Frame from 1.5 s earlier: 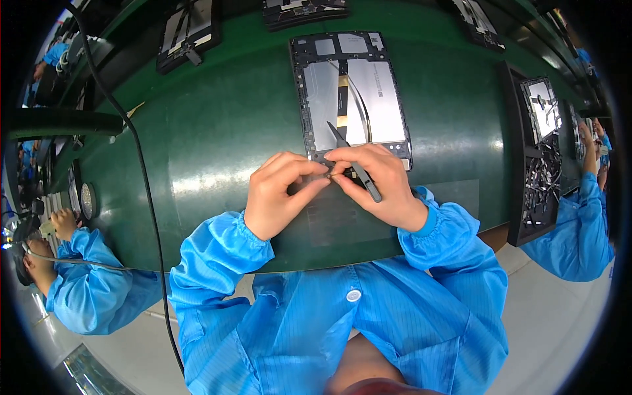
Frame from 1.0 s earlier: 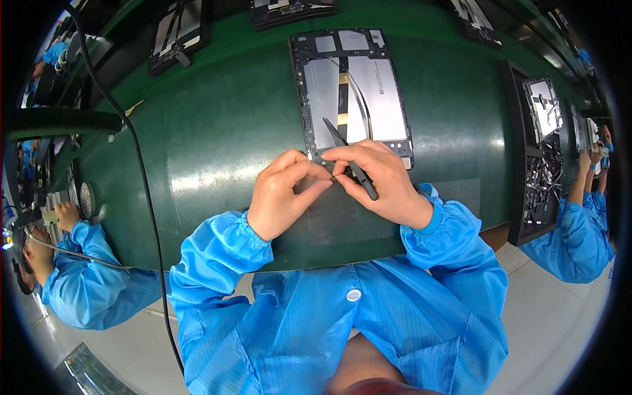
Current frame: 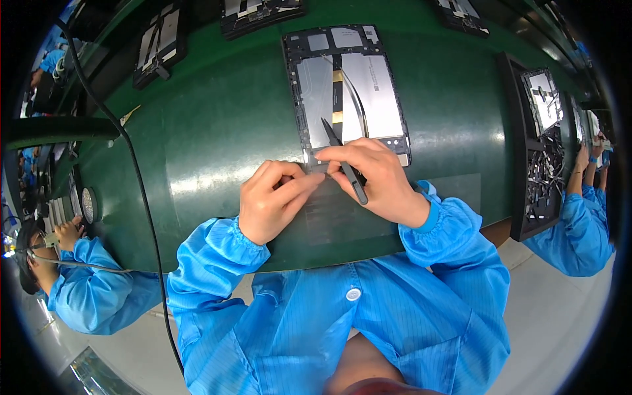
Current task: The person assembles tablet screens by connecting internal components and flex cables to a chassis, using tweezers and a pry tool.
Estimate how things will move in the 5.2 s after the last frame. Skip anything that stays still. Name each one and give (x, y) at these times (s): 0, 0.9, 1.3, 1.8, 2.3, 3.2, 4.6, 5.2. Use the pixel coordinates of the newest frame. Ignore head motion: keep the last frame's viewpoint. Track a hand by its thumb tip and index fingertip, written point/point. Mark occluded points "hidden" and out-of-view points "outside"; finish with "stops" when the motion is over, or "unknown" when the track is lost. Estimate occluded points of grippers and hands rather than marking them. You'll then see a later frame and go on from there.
black tweezers: (348, 165) (347, 162) (348, 159) (345, 159) (345, 158) (343, 157) (372, 175) (389, 168)
left hand: (306, 189)/(319, 177) (307, 191)/(323, 176) (316, 184)/(315, 169) (313, 184)/(314, 173) (294, 194)/(313, 174) (293, 194)/(315, 175) (296, 187)/(316, 168) (289, 189)/(314, 169)

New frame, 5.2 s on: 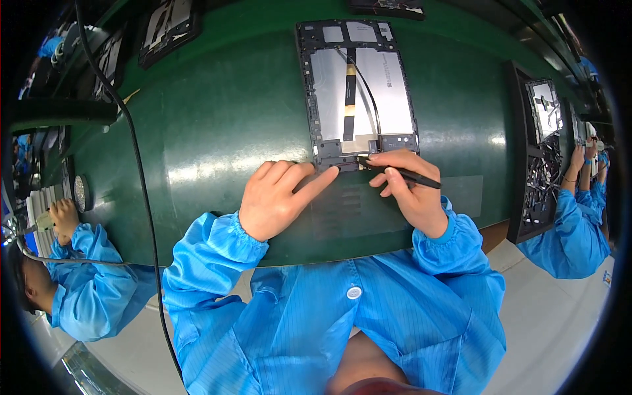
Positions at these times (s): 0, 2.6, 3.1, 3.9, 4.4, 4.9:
black tweezers: (403, 174) (364, 125) (364, 127) (396, 137) (392, 140) (414, 130)
left hand: (304, 190)/(331, 172) (315, 190)/(328, 179) (314, 193)/(335, 179) (315, 196)/(340, 178) (317, 196)/(345, 178) (314, 188)/(342, 175)
right hand: (383, 171)/(375, 157) (345, 130)/(351, 132) (346, 131)/(352, 135) (378, 141)/(383, 141) (375, 143)/(382, 145) (394, 126)/(398, 131)

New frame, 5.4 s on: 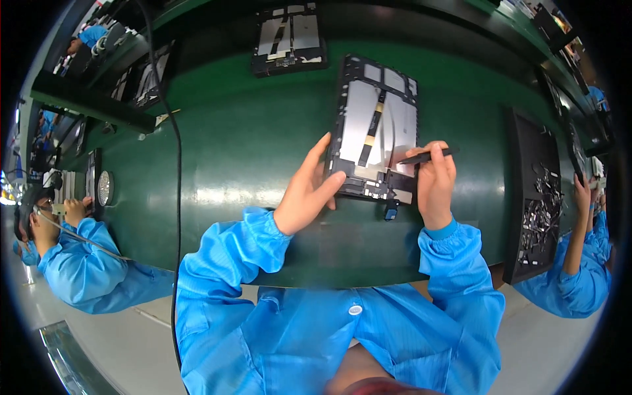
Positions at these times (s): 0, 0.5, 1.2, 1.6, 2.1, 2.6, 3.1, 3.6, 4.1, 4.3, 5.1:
black tweezers: (427, 156) (433, 152) (433, 157) (431, 153) (422, 148) (424, 148) (421, 144) (441, 138) (427, 144) (430, 159) (442, 162)
open tablet chassis with flex cables: (375, 128) (191, 51) (206, 42) stops
open tablet chassis with flex cables: (153, 78) (153, 78) (151, 67) (176, 26) (174, 156) (214, 141) stops
open tablet chassis with flex cables: (288, 39) (288, 39) (288, 39) (288, 39) (288, 39) (288, 39) (245, 44) (313, 45) (403, 112) (407, 110) (403, 119)
left hand: (341, 175)/(336, 146) (157, 88)/(160, 80) (148, 81)/(154, 88) (154, 67)/(160, 75) (175, 215)/(180, 214) (260, 123)/(253, 94) (208, 63)/(201, 72) (264, 57)/(258, 55) (328, 146)/(322, 113) (328, 179)/(327, 135) (340, 187)/(340, 144)
right hand: (436, 146)/(428, 146) (435, 142)/(426, 143) (428, 149)/(426, 151) (431, 143)/(426, 148) (419, 139)/(414, 140) (422, 139)/(411, 139) (417, 132)/(405, 134) (434, 129)/(422, 119) (407, 148)/(419, 121) (407, 189)/(424, 136) (423, 184)/(431, 144)

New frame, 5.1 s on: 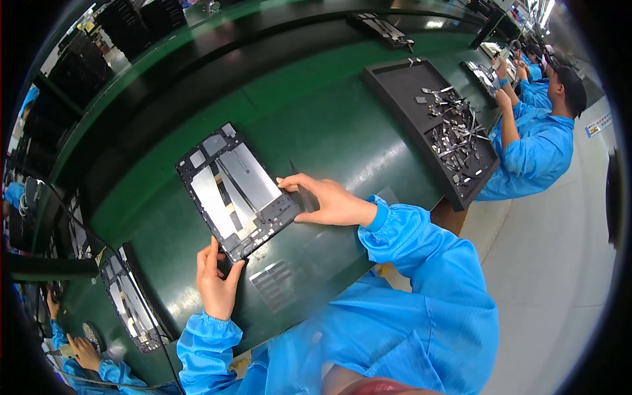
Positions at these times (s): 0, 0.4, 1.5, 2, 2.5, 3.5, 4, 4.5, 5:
black tweezers: (301, 191) (269, 239) (265, 228) (264, 232) (261, 233) (260, 236) (261, 235) (262, 235) (283, 229)
open tablet chassis with flex cables: (237, 194) (236, 189) (246, 183) stops
left hand: (239, 265)/(214, 236) (241, 259)/(233, 240) (267, 269)/(267, 260) (248, 256)/(245, 251) (247, 258)/(241, 252) (240, 274)/(246, 258) (239, 277)/(244, 258) (239, 279)/(246, 258) (241, 273)/(245, 254)
right hand: (298, 220)/(282, 183) (262, 248)/(242, 225) (267, 247)/(246, 235) (256, 249)/(241, 235) (255, 250)/(239, 236) (257, 249)/(237, 240) (256, 249)/(237, 239) (258, 248)/(238, 238) (277, 238)/(256, 229)

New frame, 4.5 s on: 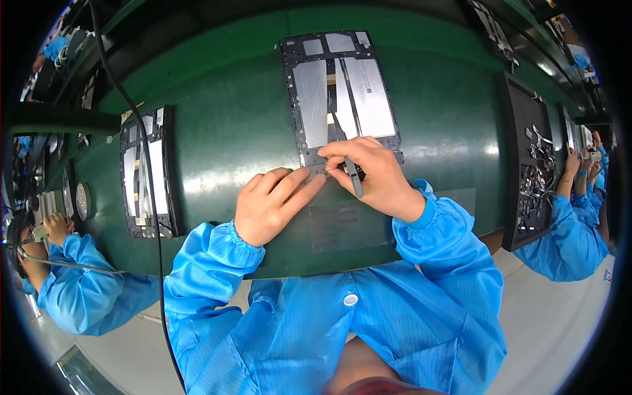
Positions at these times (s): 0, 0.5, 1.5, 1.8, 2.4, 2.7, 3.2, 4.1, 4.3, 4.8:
black tweezers: (350, 163) (383, 170) (377, 183) (365, 186) (376, 195) (367, 199) (360, 128) (336, 129) (338, 127) (345, 121)
left hand: (294, 197)/(317, 178) (299, 192)/(319, 174) (294, 200)/(313, 177) (295, 199)/(311, 178) (318, 238)/(337, 229) (316, 237)/(336, 228) (302, 202)/(315, 188) (294, 193)/(304, 179) (294, 193)/(303, 179) (290, 200)/(313, 178)
right hand: (334, 174)/(323, 153) (370, 175)/(353, 154) (355, 188)/(343, 172) (349, 187)/(334, 173) (364, 202)/(362, 195) (354, 206)/(358, 199) (345, 130)/(348, 131) (320, 129)/(324, 132) unknown

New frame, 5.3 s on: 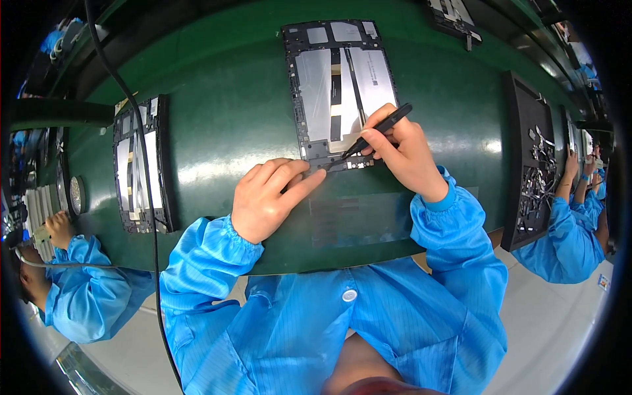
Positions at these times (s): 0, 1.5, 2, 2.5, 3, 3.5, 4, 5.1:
black tweezers: (377, 130) (407, 126) (474, 92) (452, 44) (453, 47) (416, 37) (429, 38) (429, 148)
open tablet chassis with flex cables: (342, 92) (345, 93) (303, 14) outside stops
open tablet chassis with flex cables: (453, 18) (453, 18) (453, 18) (453, 18) outside outside (397, 8) (415, 224)
left hand: (296, 189)/(318, 172) (302, 185)/(322, 167) (302, 71)/(307, 45) (345, 29)/(355, 6) (362, 29)/(351, 8) (342, 29)/outside (321, 13)/(303, 4) (330, 174)/(312, 120)
right hand: (363, 132)/(366, 130) (394, 120)/(393, 119) (470, 83)/(457, 67) (445, 40)/(458, 34) (447, 35)/(448, 32) (396, 39)/(421, 22) (403, 33)/(416, 20) (400, 170)/(419, 120)

